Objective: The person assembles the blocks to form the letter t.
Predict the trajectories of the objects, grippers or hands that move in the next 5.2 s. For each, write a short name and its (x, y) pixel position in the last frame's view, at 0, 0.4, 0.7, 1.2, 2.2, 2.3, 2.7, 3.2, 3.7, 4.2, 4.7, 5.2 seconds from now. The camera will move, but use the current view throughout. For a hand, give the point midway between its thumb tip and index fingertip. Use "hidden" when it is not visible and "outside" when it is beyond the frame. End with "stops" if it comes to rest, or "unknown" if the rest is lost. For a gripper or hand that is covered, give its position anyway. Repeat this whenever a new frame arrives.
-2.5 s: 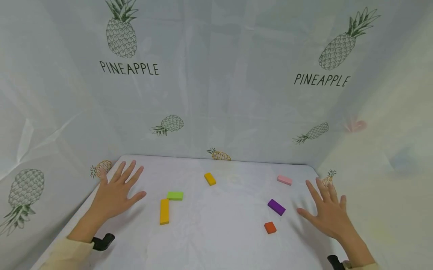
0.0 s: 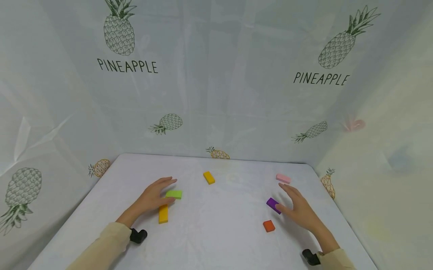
light green block: (175, 194) (175, 194) (175, 194) (175, 194) (174, 194) (174, 194) (174, 194) (174, 194) (176, 194) (182, 194) (192, 197) (201, 198)
left hand: (174, 192) (175, 195) (176, 196) (176, 198) (175, 198) (175, 198) (175, 198) (175, 198) (177, 198) (184, 198) (195, 200) (204, 202)
right hand: (280, 197) (279, 199) (278, 200) (277, 202) (277, 208) stops

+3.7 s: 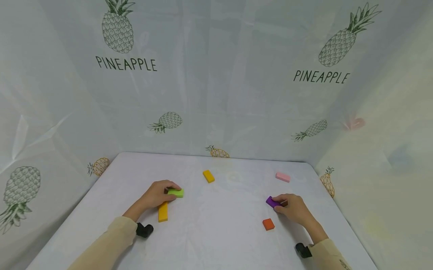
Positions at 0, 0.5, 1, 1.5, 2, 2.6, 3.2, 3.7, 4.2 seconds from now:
light green block: (175, 193) (182, 193) (191, 195) (201, 196) (210, 199) (215, 199) stops
left hand: (177, 196) (184, 196) (194, 199) (204, 200) (214, 202) (219, 202) stops

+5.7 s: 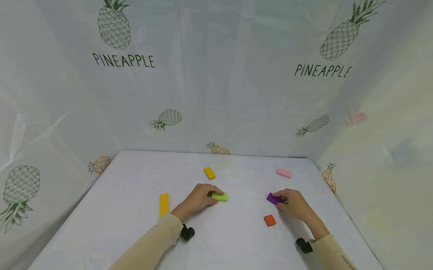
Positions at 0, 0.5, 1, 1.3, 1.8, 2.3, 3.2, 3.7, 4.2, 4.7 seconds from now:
purple block: (275, 199) (267, 197) (255, 196) (249, 196) (242, 197) (239, 198) (236, 198) stops
right hand: (277, 204) (271, 200) (258, 200) (251, 199) (244, 200) (240, 200) (237, 200) stops

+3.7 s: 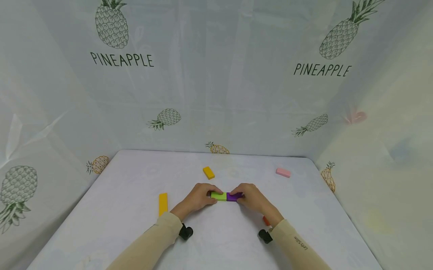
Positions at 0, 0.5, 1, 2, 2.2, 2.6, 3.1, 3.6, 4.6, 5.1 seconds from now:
left hand: (221, 200) (221, 200) (221, 200) (221, 200) (221, 200) (221, 200) (216, 189) (210, 177) stops

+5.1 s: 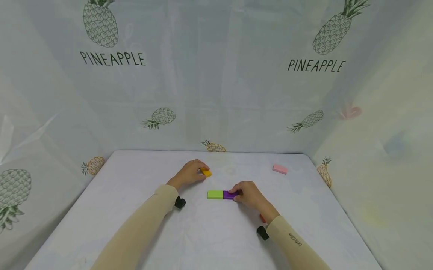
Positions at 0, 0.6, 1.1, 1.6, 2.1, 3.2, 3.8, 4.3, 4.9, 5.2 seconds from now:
short yellow block: (206, 172) (210, 174) (216, 177) (220, 180) (222, 182) stops
left hand: (208, 176) (212, 177) (219, 180) (222, 184) (223, 186) (225, 185) stops

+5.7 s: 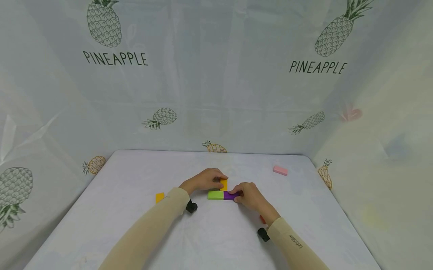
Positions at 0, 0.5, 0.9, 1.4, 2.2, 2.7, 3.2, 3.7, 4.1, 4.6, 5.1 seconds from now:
left hand: (227, 185) (226, 185) (226, 185) (226, 184) (216, 177) (200, 178) (182, 189) (167, 199) (164, 207) (161, 210) (160, 212)

